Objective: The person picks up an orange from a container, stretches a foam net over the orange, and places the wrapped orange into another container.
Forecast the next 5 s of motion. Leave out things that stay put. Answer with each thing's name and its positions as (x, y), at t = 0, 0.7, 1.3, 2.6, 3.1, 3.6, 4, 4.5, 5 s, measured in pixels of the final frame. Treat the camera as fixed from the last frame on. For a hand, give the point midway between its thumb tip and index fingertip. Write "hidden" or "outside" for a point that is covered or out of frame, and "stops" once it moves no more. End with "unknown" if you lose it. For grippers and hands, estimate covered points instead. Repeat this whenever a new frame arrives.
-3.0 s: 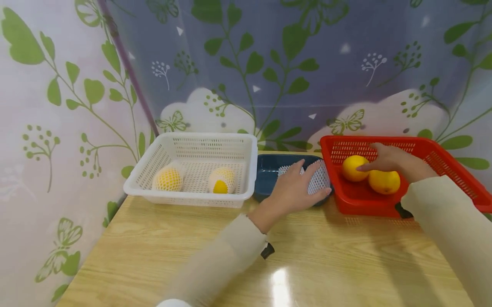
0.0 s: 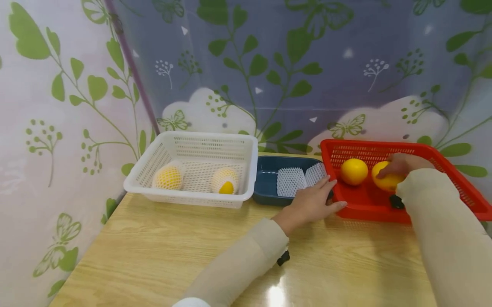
orange: (386, 177) (378, 158) (354, 159) (299, 197) (293, 203) (294, 205) (293, 201) (288, 207) (289, 220)
left hand: (337, 190) (337, 189) (324, 172) (291, 184) (294, 203) (295, 204) (286, 189) (287, 198) (288, 212)
right hand: (375, 168) (365, 152) (344, 156) (298, 195) (297, 190) (294, 193) (292, 198) (288, 204) (291, 215)

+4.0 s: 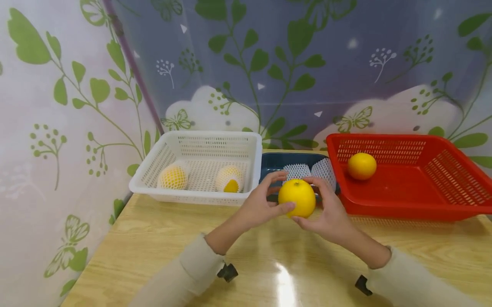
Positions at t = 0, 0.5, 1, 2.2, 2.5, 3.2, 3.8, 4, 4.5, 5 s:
orange: (297, 199) (292, 204) (293, 218) (293, 227) stops
left hand: (290, 186) (290, 195) (292, 209) (291, 216) (292, 217) (291, 217) (291, 218) (292, 217) (286, 205) (267, 176)
right hand: (296, 196) (292, 201) (295, 212) (301, 185) (298, 174) (298, 183) (299, 181) (299, 181) (302, 176) (307, 178)

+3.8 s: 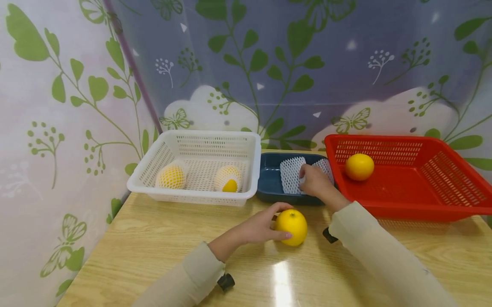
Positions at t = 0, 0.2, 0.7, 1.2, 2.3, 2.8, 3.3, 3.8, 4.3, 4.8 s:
white foam net sleeve: (292, 176) (292, 174) (293, 169) (299, 170) (292, 195) (277, 201) (294, 193) (303, 186) (293, 195) (292, 204)
left hand: (290, 217) (290, 217) (285, 205) (266, 176) (268, 172) (280, 183) (277, 180) (276, 181) (279, 194) (280, 201)
right hand: (298, 181) (297, 181) (301, 176) (306, 178) (298, 189) (294, 180) (298, 179) (297, 179) (296, 188) (298, 197)

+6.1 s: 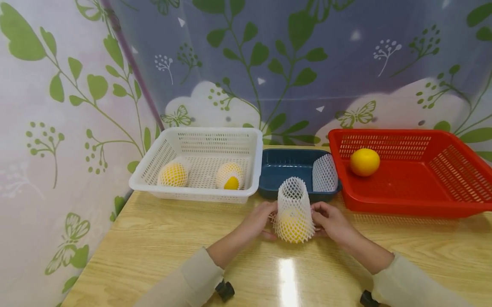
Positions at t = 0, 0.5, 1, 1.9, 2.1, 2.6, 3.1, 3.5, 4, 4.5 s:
orange: (294, 226) (292, 223) (294, 205) (293, 192) (290, 191) (286, 191) (285, 189) (289, 190) (296, 189) (294, 192)
white foam net sleeve: (294, 211) (292, 210) (294, 188) (292, 178) (290, 177) (287, 180) (286, 180) (291, 182) (298, 183) (296, 184)
left hand: (278, 204) (281, 208) (279, 188) (276, 176) (274, 174) (271, 175) (269, 174) (272, 179) stops
right hand: (306, 207) (303, 205) (302, 187) (301, 175) (300, 176) (299, 178) (300, 178) (301, 175) (304, 174) (303, 178)

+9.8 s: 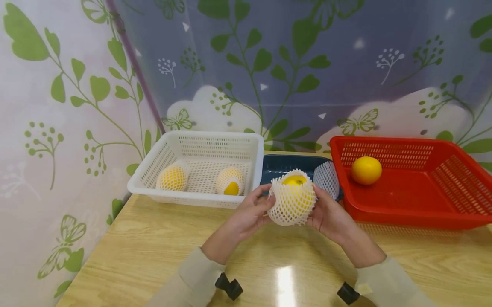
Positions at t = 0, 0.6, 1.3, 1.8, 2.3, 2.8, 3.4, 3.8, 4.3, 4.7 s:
orange: (294, 199) (296, 198) (288, 202) (289, 206) (291, 206) (292, 212) (292, 220) (295, 226) (293, 224) (290, 229)
white foam net sleeve: (293, 199) (296, 197) (288, 201) (289, 204) (289, 203) (292, 209) (292, 216) (295, 223) (293, 221) (290, 226)
left hand: (275, 189) (277, 184) (282, 196) (280, 193) (283, 194) (284, 199) (286, 204) (288, 209) (286, 209) (282, 215)
right hand: (304, 182) (305, 181) (297, 186) (298, 185) (298, 189) (295, 196) (295, 199) (297, 206) (296, 203) (292, 210)

